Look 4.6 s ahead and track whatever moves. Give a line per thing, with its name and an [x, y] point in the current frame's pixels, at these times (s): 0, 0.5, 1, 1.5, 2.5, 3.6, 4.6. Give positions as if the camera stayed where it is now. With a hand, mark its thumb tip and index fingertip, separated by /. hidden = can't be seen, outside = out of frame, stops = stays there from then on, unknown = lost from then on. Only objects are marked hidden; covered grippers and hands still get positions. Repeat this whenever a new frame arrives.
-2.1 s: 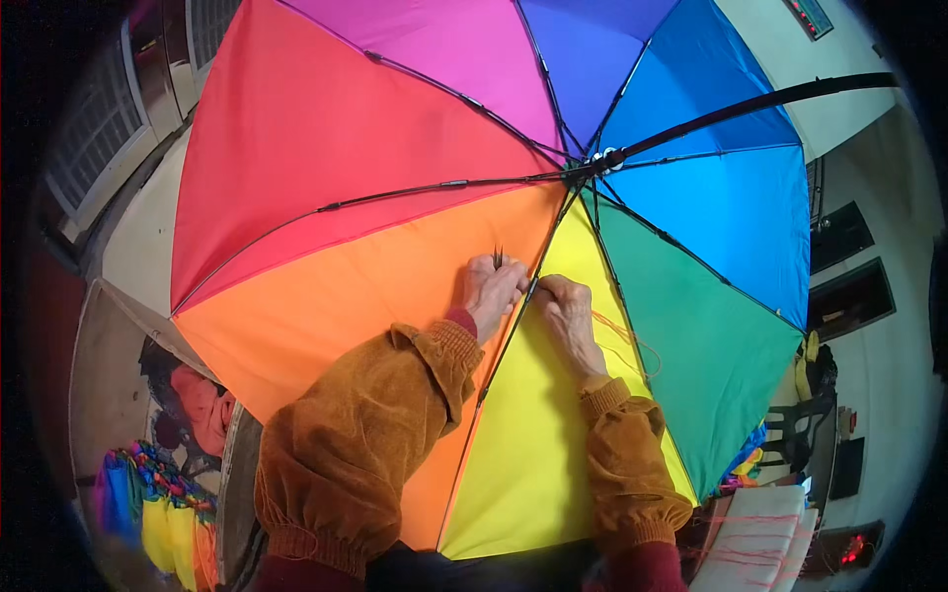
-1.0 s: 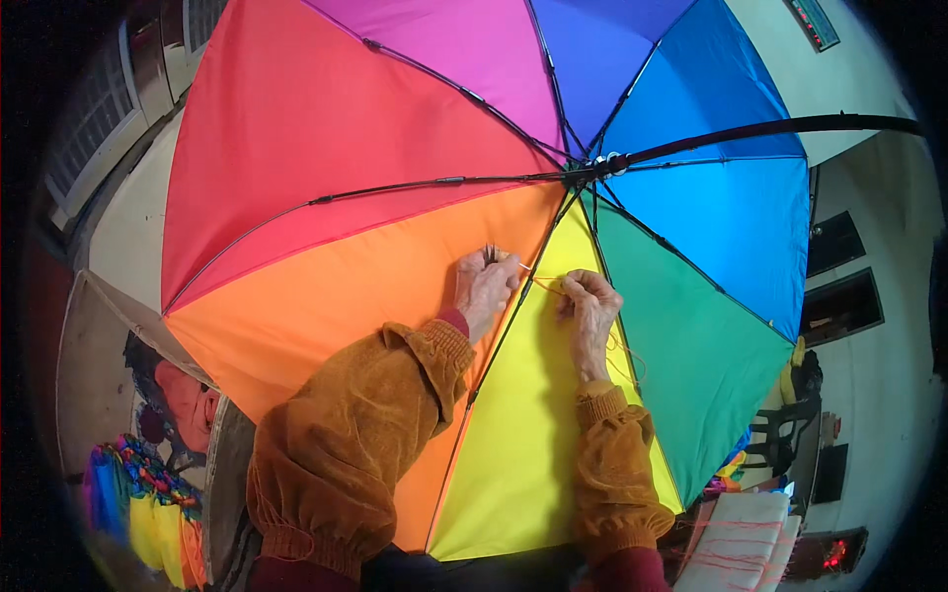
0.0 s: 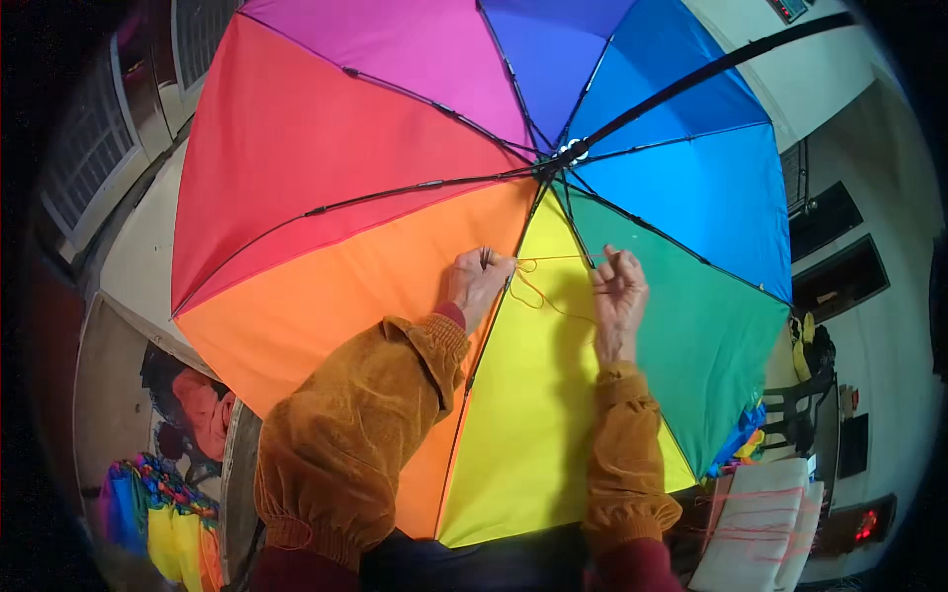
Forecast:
small thread snips: [484, 259] [504, 268] [480, 263] [489, 269] [493, 256] [475, 264] [481, 241]
needle with orange thread: [601, 258] [777, 373] [518, 272] [518, 273] [513, 259] [504, 248] [802, 254]
left hand: [509, 264]/[499, 270] [512, 280]/[498, 277] [493, 266]/[482, 279] [502, 270]/[491, 282] [506, 255]/[501, 260] [493, 257]/[487, 270] [496, 240]/[487, 255]
right hand: [628, 250]/[628, 260] [782, 367]/[776, 374] [525, 273]/[521, 273] [525, 280]/[524, 280] [518, 265]/[520, 262] [514, 253]/[513, 251] [833, 243]/[830, 266]

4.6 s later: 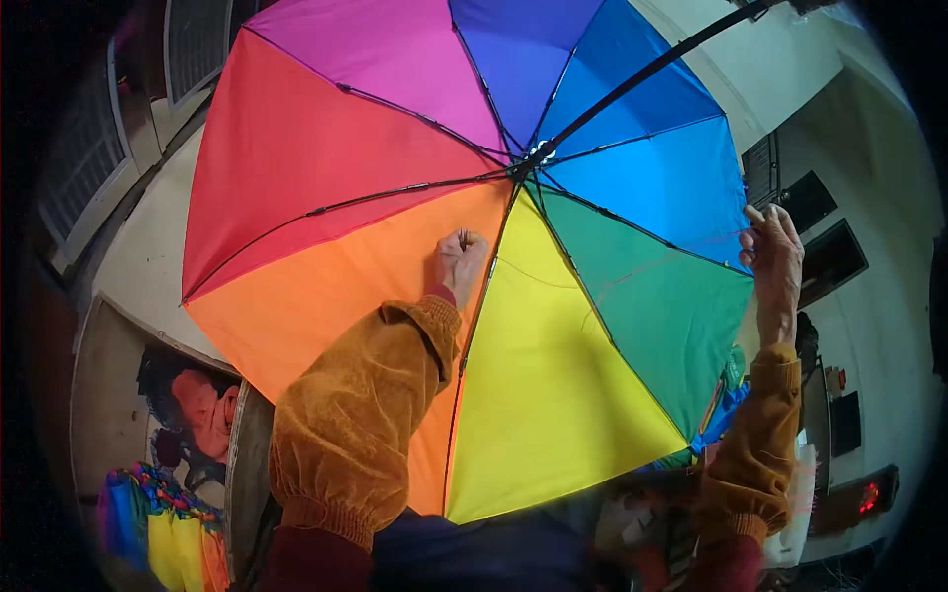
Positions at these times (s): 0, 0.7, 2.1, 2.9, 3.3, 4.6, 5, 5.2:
small thread snips: [462, 240] [471, 246] [469, 255] [482, 247] [482, 250] [467, 240] stops
needle with orange thread: [749, 218] [742, 198] [490, 249] [725, 234] [727, 239] [497, 261] [495, 262] [501, 255]
left hand: [476, 238]/[469, 252] [491, 250]/[484, 258] [483, 253]/[476, 264] [481, 245]/[474, 250] [483, 252]/[470, 260] [485, 248]/[478, 260] [487, 255]/[478, 261] [488, 256]/[479, 260]
right hand: [777, 204]/[776, 224] [754, 191]/[747, 197] [492, 248]/[495, 249] [736, 224]/[737, 242] [742, 226]/[745, 244] [505, 265]/[504, 269] [505, 269]/[501, 272] [502, 264]/[501, 259]

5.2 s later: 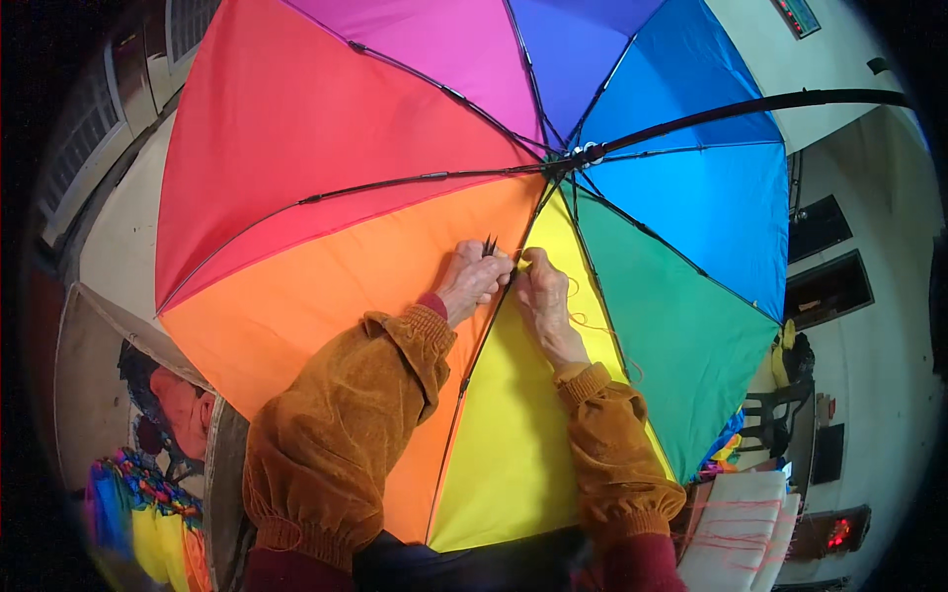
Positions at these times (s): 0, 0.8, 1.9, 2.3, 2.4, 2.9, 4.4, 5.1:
small thread snips: [489, 249] [490, 251] [506, 256] [511, 258] [510, 259] [509, 257] hidden hidden
needle with orange thread: [523, 263] [511, 252] [862, 297] [908, 251] [913, 250] [901, 298] [620, 321] [618, 330]
left hand: [507, 263]/[497, 266] [512, 262]/[504, 265] [509, 250]/[498, 259] [508, 266]/[495, 268] [509, 267]/[495, 268] [505, 267]/[500, 265] [459, 361]/[443, 344] [484, 376]/[474, 371]
right hand: [523, 274]/[522, 268] [516, 250]/[512, 257] [878, 296]/[868, 311] [918, 253]/[910, 257] [919, 253]/[912, 259] [910, 300]/[902, 292] [602, 324]/[602, 326] [605, 333]/[604, 334]

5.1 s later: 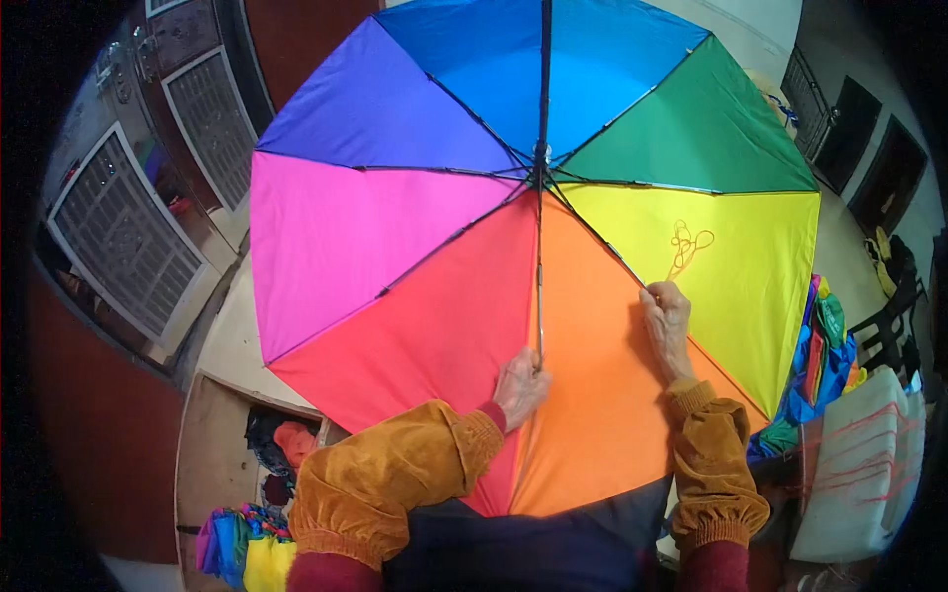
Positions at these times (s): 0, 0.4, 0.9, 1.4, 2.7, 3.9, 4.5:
needle with orange thread: [662, 284] [649, 291] [548, 272] [548, 280] [564, 263] [549, 301] [547, 299]
left hand: [546, 375]/[536, 373] [527, 305]/[517, 313] [532, 274]/[532, 281] [533, 277]/[530, 280] [529, 263]/[524, 273] [526, 268]/[519, 276] [524, 264]/[516, 273]
right hand: [650, 292]/[652, 295] [633, 301]/[632, 303] [556, 276]/[559, 278] [557, 286]/[556, 287] [564, 267]/[568, 260] [547, 305]/[554, 320] [545, 304]/[552, 318]

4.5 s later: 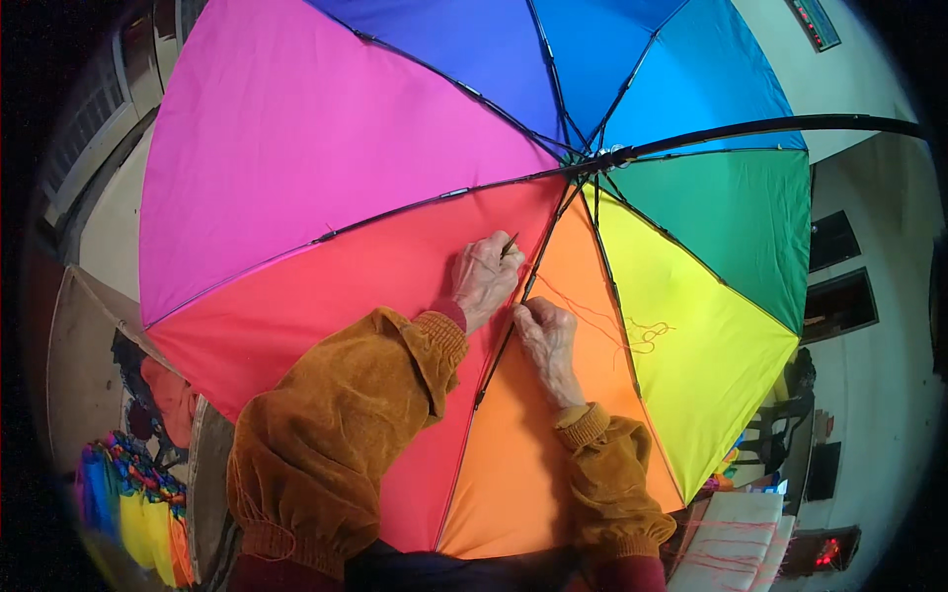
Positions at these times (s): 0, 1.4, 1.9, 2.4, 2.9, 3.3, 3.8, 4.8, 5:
small thread snips: [508, 246] [521, 271] [519, 271] [520, 273] [507, 263] [499, 255] [496, 254] [494, 250] [485, 248]
needle with orange thread: [523, 302] [650, 288] [801, 399] [831, 413] [568, 289] [534, 281] [538, 276] [546, 278] [561, 278]
left hand: [516, 253]/[501, 258] [537, 285]/[518, 286] [528, 291]/[511, 287] [533, 287]/[515, 286] [517, 271]/[511, 280] [521, 269]/[519, 279] [526, 265]/[523, 269] [518, 254]/[512, 262] [513, 256]/[508, 263]
right hand: [520, 307]/[521, 325] [676, 280]/[676, 300] [816, 396]/[808, 412] [839, 403]/[834, 400] [580, 293]/[579, 302] [541, 289]/[538, 291] [538, 288]/[539, 287] [550, 282]/[545, 279] [568, 277]/[561, 277]

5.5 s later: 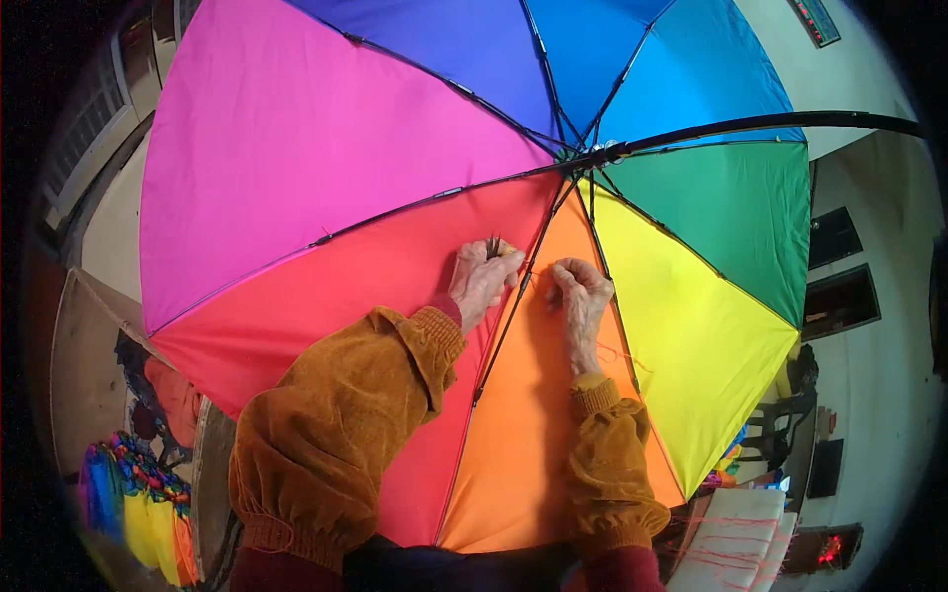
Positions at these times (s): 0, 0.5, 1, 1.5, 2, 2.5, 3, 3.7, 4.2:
small thread snips: [492, 249] [485, 247] [488, 251] [488, 254] [514, 267] [514, 264] [493, 255] [513, 257] [494, 255]
needle with orange thread: [551, 269] [566, 269] [546, 260] [561, 260] [645, 286] [787, 387] [537, 272] [804, 384] [600, 278]
left hand: [519, 256]/[512, 264] [515, 253]/[509, 262] [514, 258]/[505, 264] [517, 262]/[506, 271] [523, 277]/[508, 280] [521, 277]/[509, 278] [519, 267]/[513, 276] [525, 280]/[512, 269] [518, 270]/[508, 277]
right hand: [559, 269]/[552, 273] [561, 280]/[561, 276] [555, 259]/[549, 265] [571, 251]/[565, 257] [662, 279]/[660, 285] [789, 380]/[783, 384] [545, 275]/[541, 276] [807, 377]/[803, 386] [611, 283]/[604, 287]

